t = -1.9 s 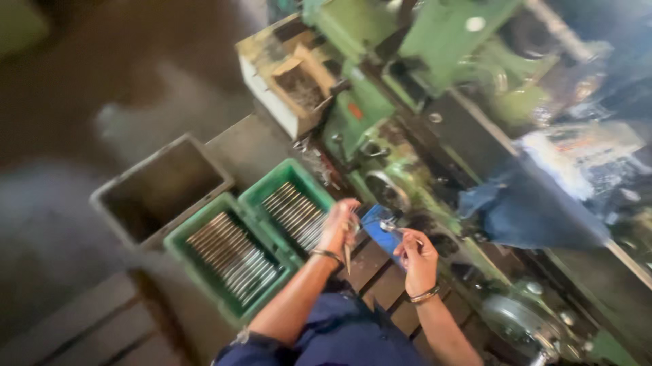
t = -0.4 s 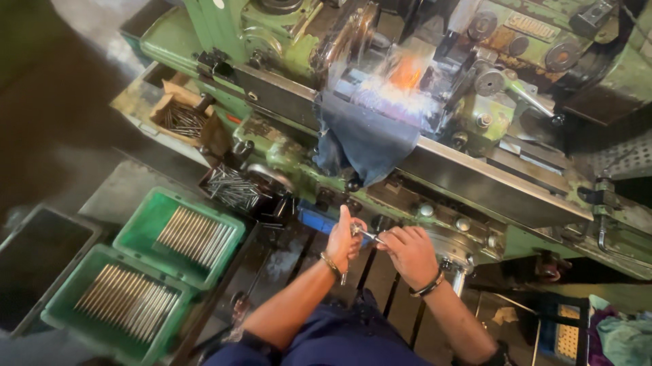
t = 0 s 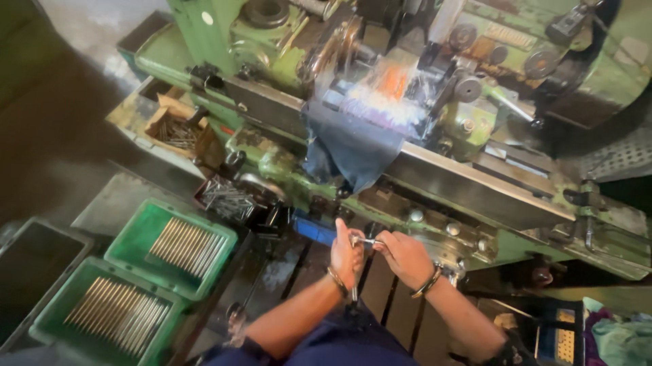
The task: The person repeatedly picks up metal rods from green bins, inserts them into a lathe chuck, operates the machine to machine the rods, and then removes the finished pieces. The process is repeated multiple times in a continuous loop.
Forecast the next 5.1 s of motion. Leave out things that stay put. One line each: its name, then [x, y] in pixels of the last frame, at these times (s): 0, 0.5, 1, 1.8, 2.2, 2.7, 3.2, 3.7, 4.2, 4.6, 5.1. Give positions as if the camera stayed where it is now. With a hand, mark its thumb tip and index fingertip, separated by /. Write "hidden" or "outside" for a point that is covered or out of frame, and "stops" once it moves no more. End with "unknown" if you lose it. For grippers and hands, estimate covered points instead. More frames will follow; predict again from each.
steel rod: [354, 280] [368, 271] [378, 236] [385, 240] [334, 243] [332, 196] [432, 57] [408, 91] hidden hidden hidden
metal ring clamp (lathe dog): [360, 241] [375, 231] [384, 224] [390, 233] [316, 220] [313, 170] [410, 33] hidden hidden hidden hidden
tailstock lever with black knob: [512, 108] [512, 108] [512, 108] [512, 108] [512, 108] [512, 108] [506, 113] [502, 116] stops
left hand: [338, 220]/[361, 237] [393, 230]/[382, 235] [407, 223]/[394, 221] [410, 232]/[396, 229] [317, 215]/[321, 224] [327, 187]/[324, 177] [426, 48]/[427, 53] [408, 82]/[410, 90] [407, 78]/[407, 85] stops
right hand: [375, 245]/[382, 242] [398, 233]/[406, 223] [415, 228]/[417, 222] [418, 234]/[419, 233] [448, 230]/[449, 233] [475, 192]/[470, 190] [527, 114]/[531, 119] [518, 125]/[522, 133] stops

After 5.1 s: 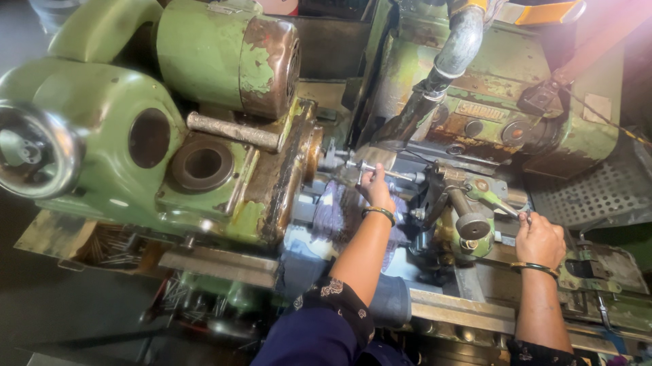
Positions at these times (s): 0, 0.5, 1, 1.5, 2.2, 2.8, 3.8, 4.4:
steel rod: hidden [373, 178] [370, 174] [375, 170] [371, 176] [408, 192] [408, 192] hidden
steel rod: [387, 173] [381, 169] [367, 186] [368, 192] [357, 200] outside outside outside
metal ring clamp (lathe dog): hidden hidden [348, 169] [349, 165] [346, 170] [425, 208] hidden hidden
metal ring clamp (lathe dog): [361, 166] [356, 165] hidden hidden hidden outside outside outside
tailstock lever with black knob: [501, 204] [495, 210] [497, 212] [493, 210] [530, 219] stops
left hand: [379, 166]/[379, 169] [373, 163]/[373, 168] [366, 168]/[364, 173] [362, 166]/[362, 164] [355, 167]/[355, 168] outside/[524, 354] outside outside
right hand: [521, 216]/[527, 221] [515, 226]/[521, 235] [516, 227]/[522, 236] [514, 227]/[519, 237] [590, 257]/[578, 246] [515, 353]/[518, 346] outside outside

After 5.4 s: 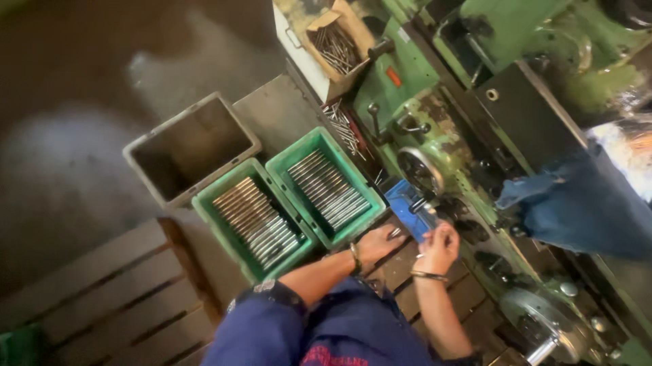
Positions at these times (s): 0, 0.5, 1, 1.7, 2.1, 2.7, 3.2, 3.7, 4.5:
steel rod: [392, 235] [318, 174] [311, 157] [301, 165] stops
steel rod: hidden hidden hidden [256, 187] [423, 242] [528, 305] [580, 314] [544, 352] outside
metal ring clamp (lathe dog): [429, 211] [435, 249] [425, 233] [405, 237] [453, 244] [540, 307] [610, 365] [605, 344] [630, 360]
left hand: [403, 236]/[396, 230] [321, 171]/[326, 164] [309, 165]/[306, 153] [266, 181]/[263, 177] [427, 218]/[439, 232] [538, 272]/[543, 307] outside/[618, 359] [592, 296]/[590, 329] outside
right hand: [441, 229]/[442, 227] [450, 264]/[447, 260] [439, 243]/[436, 241] [423, 249]/[419, 244] [473, 261]/[467, 254] [551, 328]/[554, 319] outside outside outside

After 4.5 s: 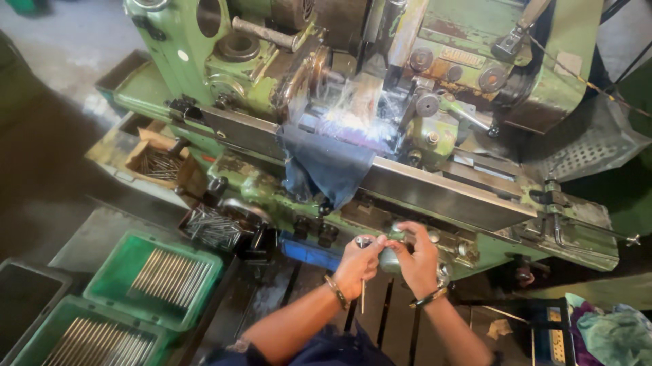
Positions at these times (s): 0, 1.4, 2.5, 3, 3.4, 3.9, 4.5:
steel rod: [363, 283] [340, 236] [373, 103] [371, 113] hidden hidden hidden
metal ring clamp (lathe dog): [365, 242] [317, 217] hidden hidden hidden hidden hidden
tailstock lever with black knob: [471, 117] [471, 117] [461, 119] stops
left hand: [381, 238]/[377, 246] [336, 230]/[335, 222] [369, 95]/[372, 101] [373, 99]/[374, 105] [371, 96]/[371, 103] stops
right hand: [390, 240]/[401, 225] [474, 246]/[472, 238] [473, 131]/[478, 133] stops

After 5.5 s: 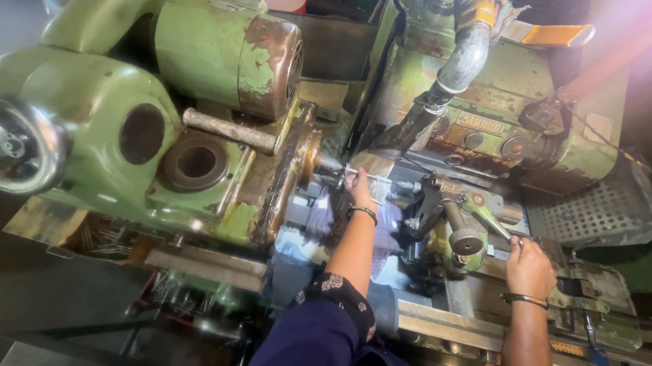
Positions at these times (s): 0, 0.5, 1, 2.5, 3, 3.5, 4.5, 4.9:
steel rod: [369, 193] [367, 199] [365, 194] [368, 197] [363, 207] outside outside outside
steel rod: [369, 176] [373, 177] [375, 174] [376, 180] [406, 195] [406, 195] hidden hidden
metal ring clamp (lathe dog): hidden hidden hidden hidden hidden [400, 321] outside outside
metal ring clamp (lathe dog): [345, 171] [348, 171] [351, 169] [350, 174] [370, 185] [370, 185] hidden hidden
tailstock lever with black knob: [493, 223] [491, 224] [490, 222] [519, 233] stops
left hand: [362, 168]/[362, 175] [358, 171]/[358, 172] [354, 171]/[356, 174] [350, 170]/[354, 171] [337, 175]/[342, 169] [438, 358]/[428, 325] outside outside
right hand: [514, 239]/[518, 245] [507, 241]/[511, 253] [508, 238]/[512, 250] [563, 252]/[562, 241] outside [472, 352]/[480, 338] outside outside

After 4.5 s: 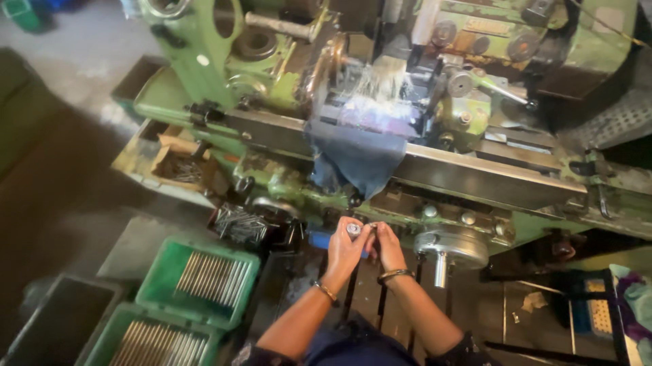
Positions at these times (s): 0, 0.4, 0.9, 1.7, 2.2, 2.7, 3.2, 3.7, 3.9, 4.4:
steel rod: [352, 232] [328, 240] [302, 246] [307, 264] [211, 261] [184, 256] [186, 264] stops
steel rod: hidden hidden hidden hidden hidden hidden [159, 314] [186, 271] [235, 256] [282, 253]
metal ring clamp (lathe dog): [357, 230] [330, 238] [299, 245] [323, 224] [329, 273] [307, 261] [254, 266] [236, 260] [241, 243] [290, 247]
left hand: [369, 227]/[358, 226] [343, 230]/[329, 236] [312, 230]/[310, 242] [305, 264]/[304, 262] [209, 260]/[212, 255] [189, 260]/[180, 253] [172, 312]/[172, 309] [178, 256]/[195, 255] [219, 240]/[244, 242] [268, 231]/[293, 243]
right hand: [383, 223]/[369, 228] [359, 227]/[351, 244] [323, 235]/[324, 237] [334, 231]/[334, 230] [336, 270]/[342, 272] [315, 259]/[317, 260] [265, 264]/[266, 262] [248, 259]/[249, 256] [255, 246]/[256, 243] [307, 253]/[307, 246]

